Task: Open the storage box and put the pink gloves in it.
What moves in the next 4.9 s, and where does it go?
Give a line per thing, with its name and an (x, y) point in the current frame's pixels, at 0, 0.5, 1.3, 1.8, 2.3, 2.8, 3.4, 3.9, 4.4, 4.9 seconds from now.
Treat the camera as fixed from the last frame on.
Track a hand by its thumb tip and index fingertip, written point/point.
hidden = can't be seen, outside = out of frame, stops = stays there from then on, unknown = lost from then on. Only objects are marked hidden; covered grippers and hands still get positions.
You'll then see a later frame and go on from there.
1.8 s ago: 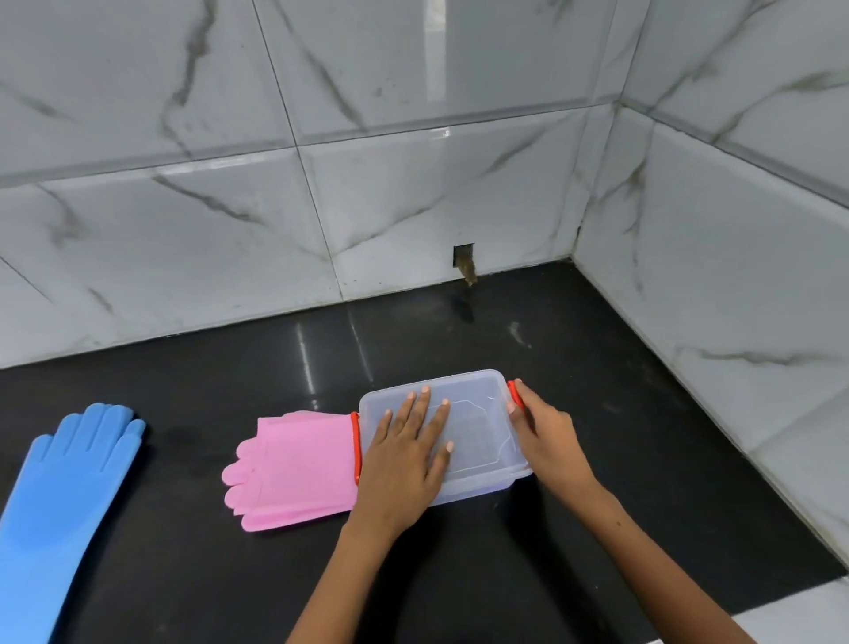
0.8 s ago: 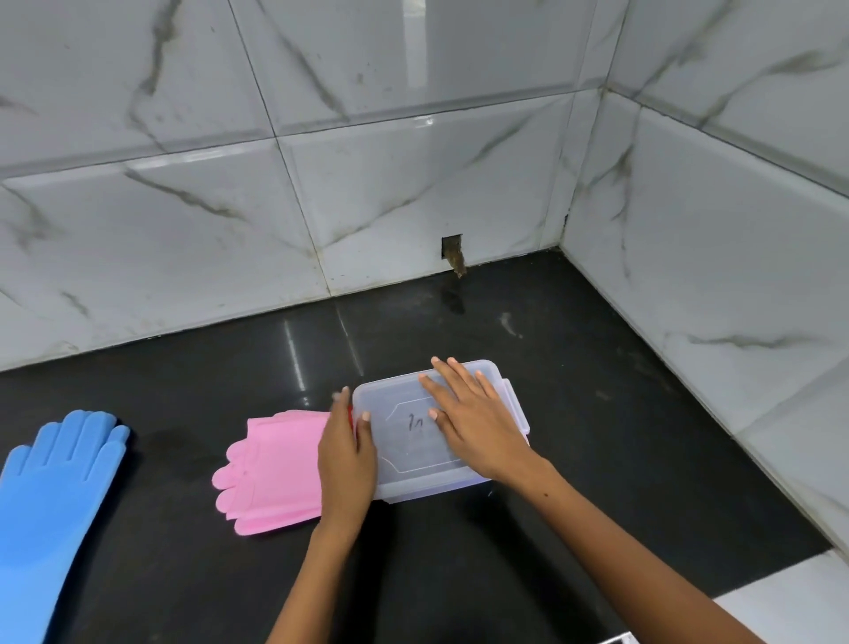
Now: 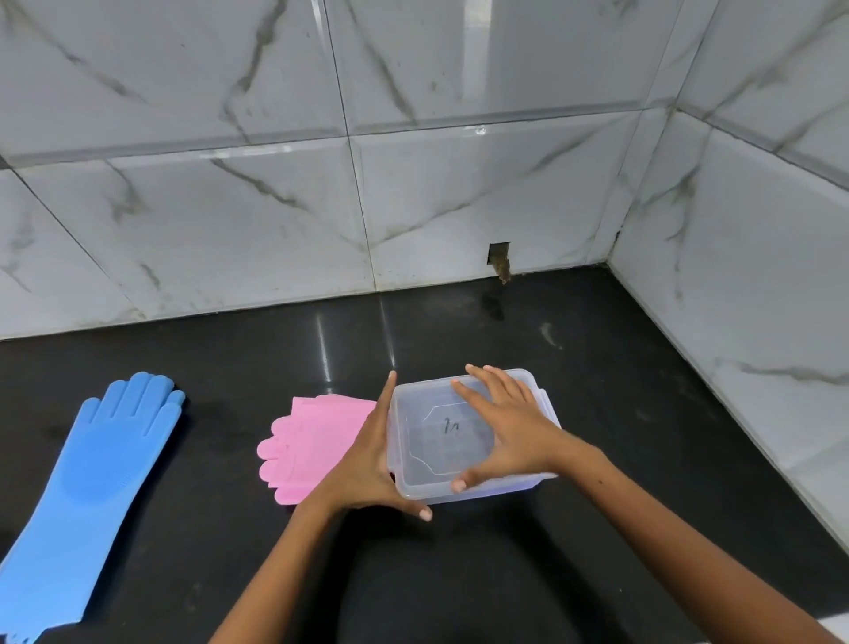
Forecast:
clear plastic storage box with red latches: (471, 446) (460, 463) (469, 458) (474, 454) (459, 442) (473, 439) (503, 420) (497, 427) stops
clear plastic lid: (472, 432) (465, 445) (471, 443) (478, 420) (559, 395) (595, 423) (608, 424) stops
folded pink rubber gloves: (316, 446) (316, 446) (316, 446) (316, 446) (316, 446) (316, 446) (316, 446) (370, 439) (335, 451) (321, 455)
left hand: (432, 514)/(399, 381) (431, 509)/(381, 392) (433, 505)/(392, 387) (435, 507)/(407, 384) (464, 429)/(428, 375) (474, 424)/(448, 376) (499, 397)/(477, 356) (363, 419)/(360, 394) (299, 461)/(306, 422) (288, 466)/(289, 430)
right hand: (454, 478)/(453, 379) (461, 499)/(443, 414) (461, 490)/(449, 426) (467, 466)/(459, 403) (527, 382)/(571, 372) (547, 384)/(544, 377) (526, 406)/(525, 383) (426, 446)/(411, 428) (379, 460)/(386, 418) (372, 450)/(379, 415)

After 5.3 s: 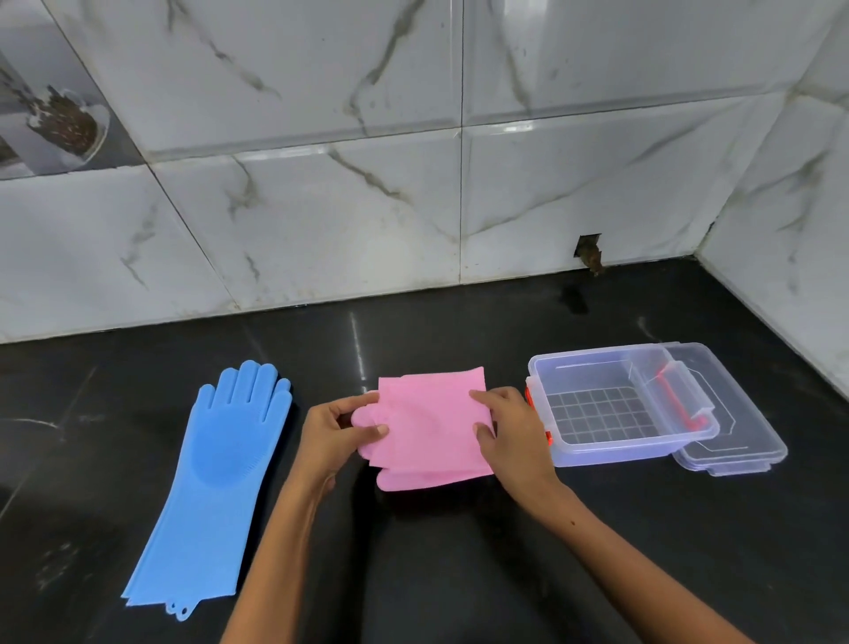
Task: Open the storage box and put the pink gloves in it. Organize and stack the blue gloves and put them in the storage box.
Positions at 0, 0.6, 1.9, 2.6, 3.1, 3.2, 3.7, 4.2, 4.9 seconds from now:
folded pink rubber gloves: (427, 429) (617, 375) (608, 408) (608, 411) (611, 418) (619, 407) stops
blue rubber glove: (212, 487) (212, 487) (212, 487) (212, 487) (212, 487) (212, 487) (212, 487) (195, 491) (250, 494)
left hand: (386, 434)/(381, 397) (569, 377)/(546, 334) (591, 435)/(590, 400) (585, 419)/(593, 400) (593, 396)/(615, 386) (584, 377)/(605, 369) (394, 454)/(394, 438) (218, 486)/(223, 463) (248, 467)/(254, 452)
right hand: (478, 420)/(476, 384) (665, 371)/(653, 338) (660, 411)/(622, 382) (663, 395)/(652, 399) (666, 405)/(640, 396) (644, 383)/(622, 375) (436, 473)/(433, 475) (280, 488)/(277, 469) (315, 458)/(309, 448)

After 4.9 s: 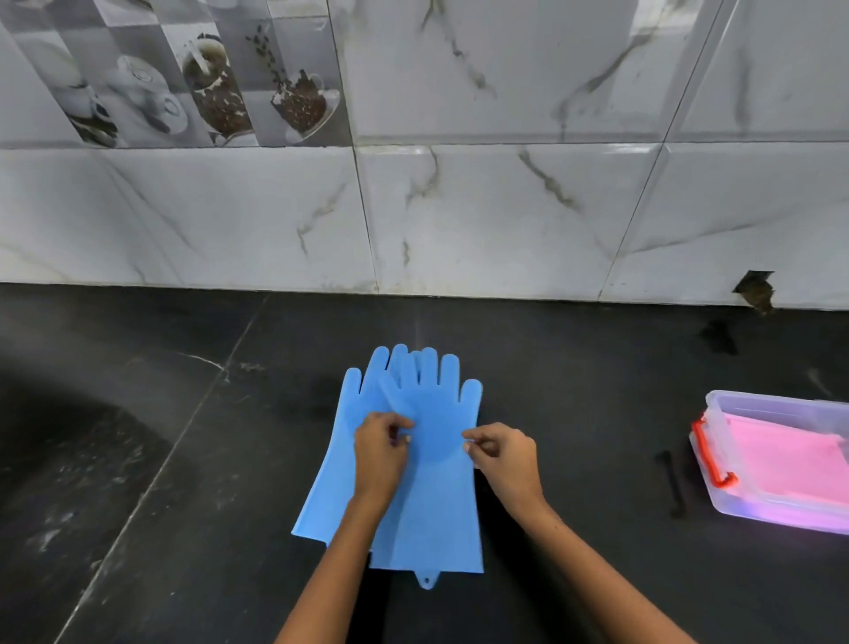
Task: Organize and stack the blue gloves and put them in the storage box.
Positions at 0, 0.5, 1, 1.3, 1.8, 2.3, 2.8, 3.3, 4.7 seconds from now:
blue rubber glove: (432, 465) (510, 491) (509, 492) (509, 492) (492, 523) (507, 493) (472, 487) stops
blue rubber glove: (342, 458) (342, 458) (380, 446) (471, 461) (551, 487) (600, 507) (588, 495) (580, 493) (580, 493)
left hand: (403, 440)/(411, 427) (464, 451)/(469, 431) (419, 419)/(423, 420) (461, 395)/(467, 391) (463, 441)/(481, 426) (469, 450)/(483, 445) (429, 439)/(434, 419) (505, 446)/(499, 408) (509, 436)/(501, 409)
right hand: (470, 445)/(464, 434) (502, 477)/(505, 440) (471, 461)/(472, 424) (495, 430)/(485, 429) (553, 432)/(557, 428) (623, 461)/(626, 463) (609, 462)/(632, 446) (539, 462)/(550, 422) (587, 474)/(592, 444)

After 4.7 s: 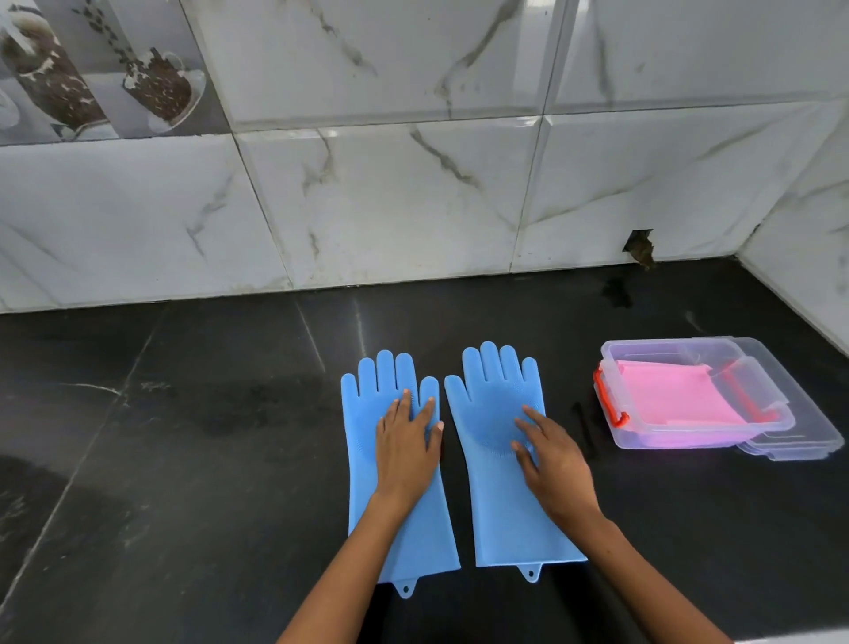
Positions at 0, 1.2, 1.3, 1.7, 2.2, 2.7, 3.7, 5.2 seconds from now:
blue rubber glove: (511, 461) (503, 454) (462, 457) (418, 483) (418, 486) (409, 470) (410, 473) (409, 461)
left hand: (439, 420)/(431, 395) (482, 397)/(480, 400) (435, 402)/(432, 406) (379, 441)/(374, 448) (380, 431)/(373, 427) (371, 425)/(359, 416) (366, 424)/(361, 419) (362, 463)/(360, 458)
right hand: (514, 445)/(518, 416) (512, 506)/(518, 495) (452, 515)/(458, 500) (454, 467)/(457, 459) (452, 418)/(454, 414) (445, 413)/(455, 405) (430, 373)/(430, 380) (452, 476)/(455, 477)

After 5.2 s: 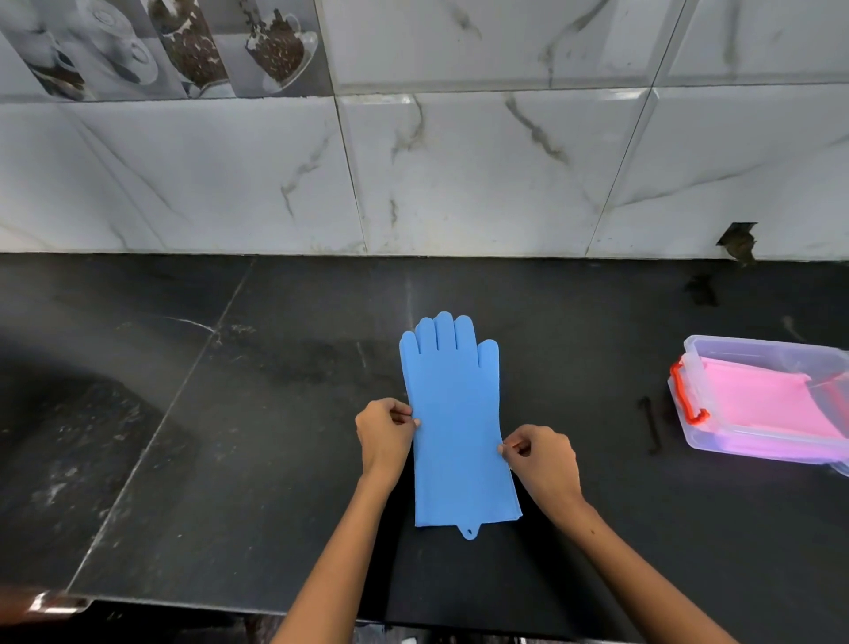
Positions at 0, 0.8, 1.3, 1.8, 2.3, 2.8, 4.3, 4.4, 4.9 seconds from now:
blue rubber glove: (456, 425) (453, 430) (456, 442) (458, 408) (464, 388) (466, 379) (480, 398) (483, 398) (476, 404)
blue rubber glove: (459, 425) (458, 428) (465, 442) (465, 414) (465, 399) (458, 388) (475, 422) (477, 423) (469, 427)
left hand: (415, 421)/(413, 416) (412, 436)/(423, 424) (416, 443)/(430, 432) (407, 426)/(417, 423) (417, 420)/(415, 421) (419, 418)/(416, 421) (438, 430)/(436, 433) (439, 429)/(438, 433) (428, 445)/(426, 459)
right hand: (501, 444)/(503, 445) (502, 430)/(487, 421) (513, 444)/(500, 442) (511, 420)/(502, 402) (512, 397)/(504, 411) (499, 359)/(509, 385) (512, 439)/(520, 434) (517, 445)/(525, 435) (501, 446)/(502, 406)

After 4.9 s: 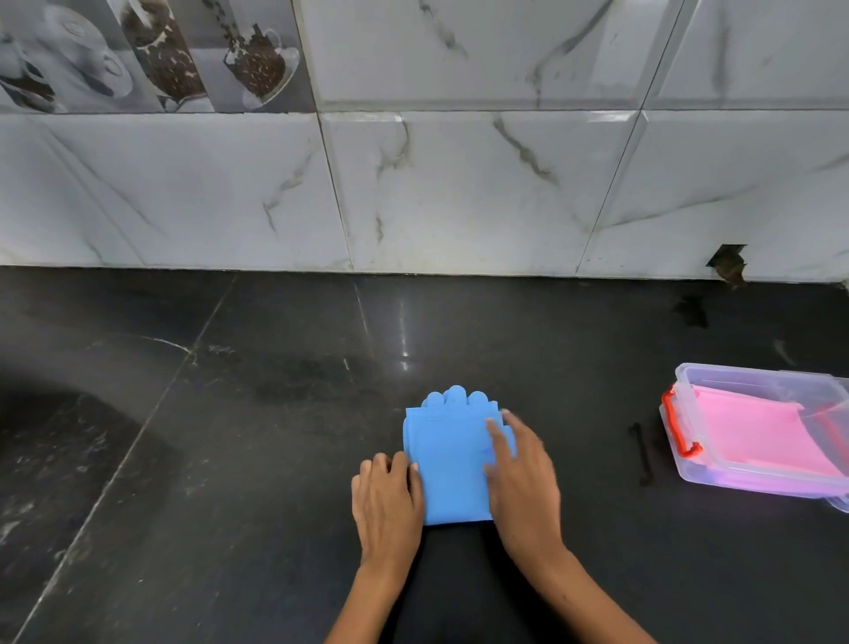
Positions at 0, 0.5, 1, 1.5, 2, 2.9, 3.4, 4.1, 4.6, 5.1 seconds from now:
blue rubber glove: (455, 458) (459, 454) (493, 456) (494, 450) (505, 452) (521, 437) (781, 408) (796, 420) (765, 425) (753, 424)
blue rubber glove: (455, 455) (459, 451) (493, 453) (494, 448) (505, 448) (522, 431) (782, 400) (796, 414) (765, 422) (753, 422)
left hand: (412, 475)/(410, 490) (429, 456)/(453, 419) (462, 454)/(464, 430) (477, 446)/(487, 404) (461, 455)/(458, 432) (468, 438)/(464, 388) (708, 400)/(687, 343) (751, 417)/(721, 368) (749, 445)/(742, 395) (739, 444)/(736, 402)
right hand: (488, 475)/(490, 433) (457, 475)/(456, 432) (561, 472)/(546, 469) (511, 431)/(516, 413) (549, 457)/(550, 424) (570, 439)/(572, 400) (841, 414)/(844, 366) (839, 420)/(828, 385) (799, 453)/(765, 405) (791, 449)/(755, 416)

